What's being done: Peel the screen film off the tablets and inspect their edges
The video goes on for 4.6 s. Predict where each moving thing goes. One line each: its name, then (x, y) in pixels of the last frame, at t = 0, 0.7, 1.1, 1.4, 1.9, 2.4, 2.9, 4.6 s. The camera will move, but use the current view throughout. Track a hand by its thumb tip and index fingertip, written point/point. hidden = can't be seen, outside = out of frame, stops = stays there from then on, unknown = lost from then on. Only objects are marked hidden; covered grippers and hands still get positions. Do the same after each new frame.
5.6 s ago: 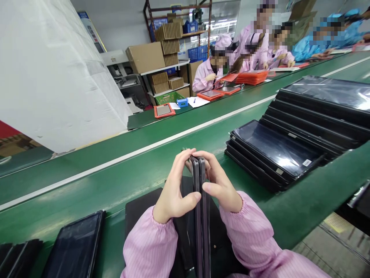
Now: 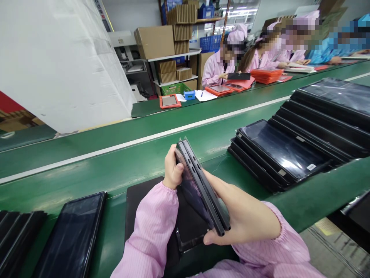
gray tablet with clear film: (206, 185) (206, 185) (207, 185) (208, 191) (210, 209) (226, 201) (231, 212) (220, 217)
gray tablet with clear film: (197, 191) (197, 189) (198, 190) (199, 197) (201, 212) (212, 203) (218, 213) (203, 218)
left hand: (179, 166)/(185, 151) (177, 166)/(185, 150) (178, 167)/(186, 151) (180, 170)/(187, 157) (186, 181)/(190, 163) (198, 180)/(196, 158) (200, 187)/(200, 163) (187, 182)/(189, 164)
right hand: (204, 247)/(194, 163) (203, 251)/(192, 163) (204, 248)/(193, 164) (209, 258)/(194, 170) outside/(198, 172) (219, 220)/(205, 160) (224, 234)/(205, 166) (220, 208)/(199, 161)

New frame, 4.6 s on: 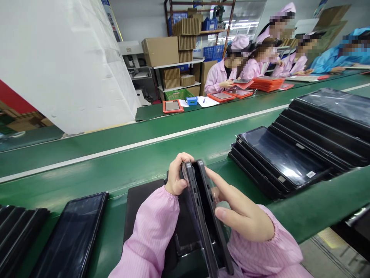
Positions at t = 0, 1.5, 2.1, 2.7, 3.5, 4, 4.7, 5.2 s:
gray tablet with clear film: (215, 216) (202, 204) (174, 186) (173, 187) (175, 191) (174, 193) (175, 192) (182, 204)
gray tablet with clear film: (200, 219) (190, 209) (168, 193) (168, 193) (169, 197) (169, 198) (169, 198) (174, 209)
left hand: (185, 183)/(189, 166) (167, 143)/(176, 156) (136, 138)/(154, 150) (137, 139)/(155, 150) (138, 140)/(159, 150) (145, 136)/(162, 149) (146, 136)/(163, 149) (152, 142)/(175, 153)
right hand: (215, 206)/(197, 163) (194, 254)/(190, 179) (190, 236)/(179, 214) (191, 233)/(178, 209) (182, 226)/(171, 194) (182, 224)/(169, 196) (186, 213)/(169, 193) (182, 212)/(173, 177)

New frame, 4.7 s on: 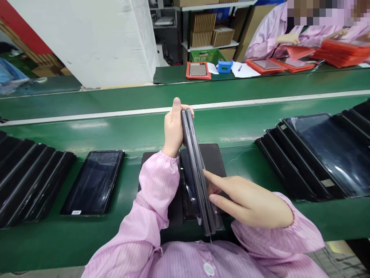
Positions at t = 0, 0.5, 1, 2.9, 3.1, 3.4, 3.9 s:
gray tablet with clear film: (201, 170) (214, 188) (214, 184) (250, 189) (238, 182) (240, 183) (242, 186)
gray tablet with clear film: (194, 175) (204, 190) (203, 186) (231, 191) (221, 184) (223, 184) (226, 187)
left hand: (177, 95)/(194, 117) (193, 100)/(213, 124) (197, 101)/(215, 126) unknown
right hand: (210, 195)/(192, 169) (209, 194)/(201, 154) (213, 184)/(199, 153) (249, 207)/(230, 145) (252, 191)/(228, 144) (253, 188)/(228, 145) (246, 204)/(230, 146)

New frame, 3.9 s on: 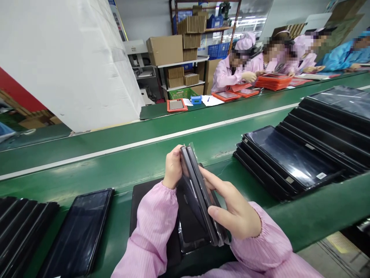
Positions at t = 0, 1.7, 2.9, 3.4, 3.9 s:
gray tablet with clear film: (209, 195) (180, 214) (159, 193) (159, 193) (156, 197)
left hand: (174, 149)/(186, 156) (125, 220)/(145, 201) (142, 221)/(148, 209) (142, 221)/(147, 204) (142, 219)/(145, 205)
right hand: (206, 207)/(192, 165) (182, 205)/(180, 197) (126, 237)/(133, 249) unknown

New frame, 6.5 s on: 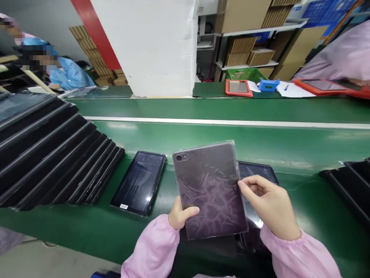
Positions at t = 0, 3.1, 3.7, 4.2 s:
gray tablet with clear film: (210, 190) (200, 183) (197, 181) (202, 183)
left hand: (198, 209)/(199, 195) (179, 202)/(183, 193) (186, 199)/(185, 195) (184, 197)/(185, 193)
right hand: (238, 183)/(239, 187) (220, 164)/(221, 171) (212, 177)/(208, 162) (216, 161)/(214, 154)

